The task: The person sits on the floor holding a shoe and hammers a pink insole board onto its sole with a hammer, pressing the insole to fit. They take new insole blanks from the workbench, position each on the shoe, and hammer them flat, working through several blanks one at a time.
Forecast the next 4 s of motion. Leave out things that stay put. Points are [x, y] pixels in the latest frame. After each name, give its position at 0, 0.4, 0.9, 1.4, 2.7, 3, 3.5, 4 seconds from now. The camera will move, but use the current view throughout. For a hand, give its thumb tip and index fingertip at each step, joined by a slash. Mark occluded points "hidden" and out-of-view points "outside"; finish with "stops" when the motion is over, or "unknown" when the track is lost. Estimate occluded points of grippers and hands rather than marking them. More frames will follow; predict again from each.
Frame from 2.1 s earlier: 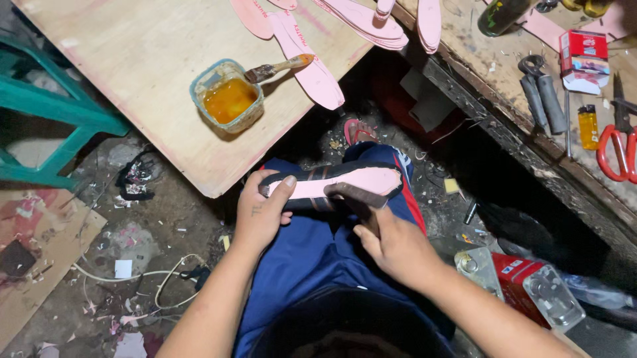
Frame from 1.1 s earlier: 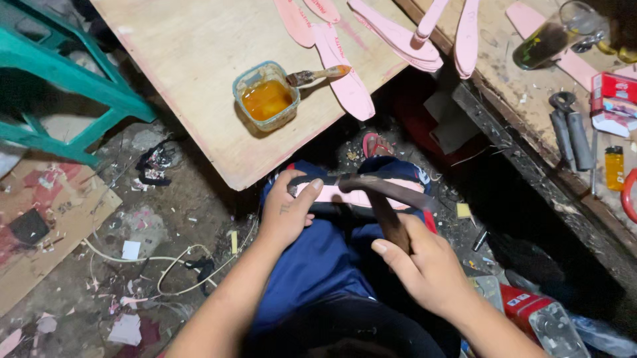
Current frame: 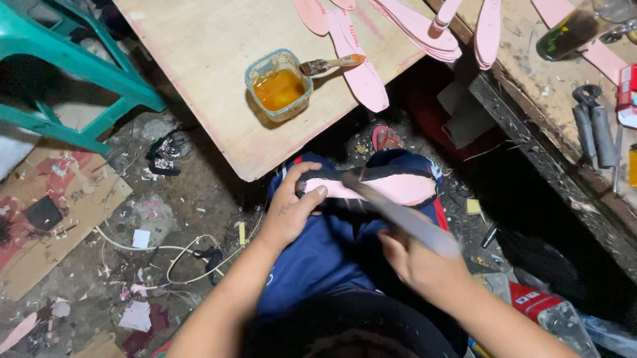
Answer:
hammer with wooden handle: [403, 227] [391, 210] [436, 198] [456, 209] [425, 290] stops
black strap shoe on a last: [366, 189] [370, 187] [369, 188] [372, 186] [503, 220] outside hidden hidden
left hand: [324, 193]/[320, 168] [324, 189]/[322, 167] [327, 188]/[323, 167] [326, 185]/[323, 164] [455, 270]/[465, 216] [361, 189]/[366, 169] [339, 158]/[364, 151] [321, 158]/[336, 154]
right hand: [376, 231]/[390, 204] [391, 232]/[402, 205] [439, 231]/[446, 223] [469, 228]/[477, 227] [585, 317]/[543, 247] outside outside unknown

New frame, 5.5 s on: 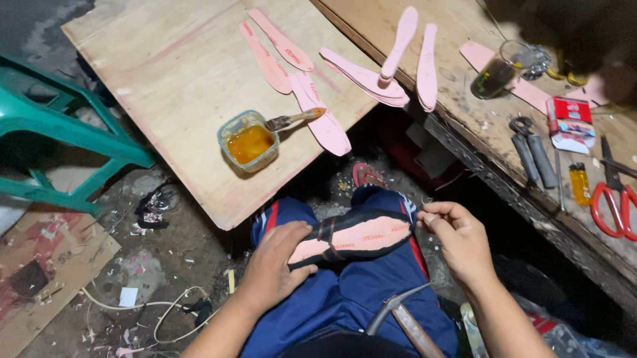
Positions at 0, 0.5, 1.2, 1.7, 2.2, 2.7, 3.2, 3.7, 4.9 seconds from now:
black strap shoe on a last: [346, 239] [336, 232] [328, 225] [333, 230] [335, 235] [334, 233] [334, 232] [333, 231] [338, 229]
pink insole blank: [266, 60] [266, 60] [306, 21] [377, 195] [354, 226] [353, 228] [352, 228] [347, 228] [342, 230]
left hand: [313, 271]/[304, 228] [310, 264]/[287, 225] [304, 256]/[282, 216] [300, 253]/[288, 214] [295, 254]/[291, 217] [294, 249]/[289, 218] [293, 251]/[289, 217] [289, 245]/[289, 218] [289, 240]/[291, 221]
right hand: [429, 214]/[425, 207] [292, 102]/[299, 96] [316, 75]/[319, 78] [436, 210]/[433, 201] [410, 223]/[404, 215] [407, 223]/[402, 216] [406, 224]/[400, 216] [402, 222]/[399, 215] [402, 221]/[405, 222]

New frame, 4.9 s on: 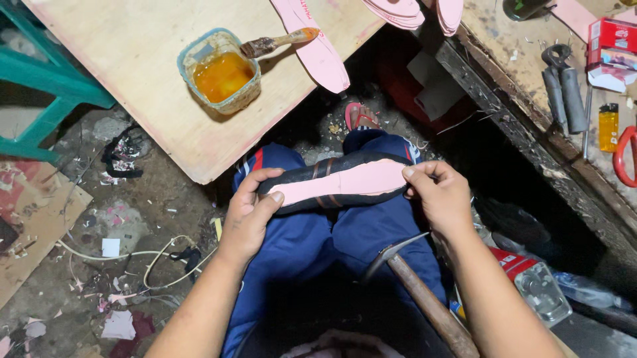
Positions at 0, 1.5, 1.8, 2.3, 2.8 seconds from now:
hammer with wooden handle: [410, 279] [409, 276] [477, 208] [379, 198] [378, 205]
black strap shoe on a last: [335, 183] [349, 178] stops
pink insole blank: [338, 182] [355, 176] stops
left hand: [279, 197]/[281, 174] [325, 183]/[314, 168] [327, 185]/[318, 170] [322, 184]/[313, 169] [323, 180]/[316, 167]
right hand: [408, 172]/[411, 173] [412, 302]/[427, 290] [451, 223]/[450, 221] [368, 213]/[377, 190] [375, 227]/[383, 199]

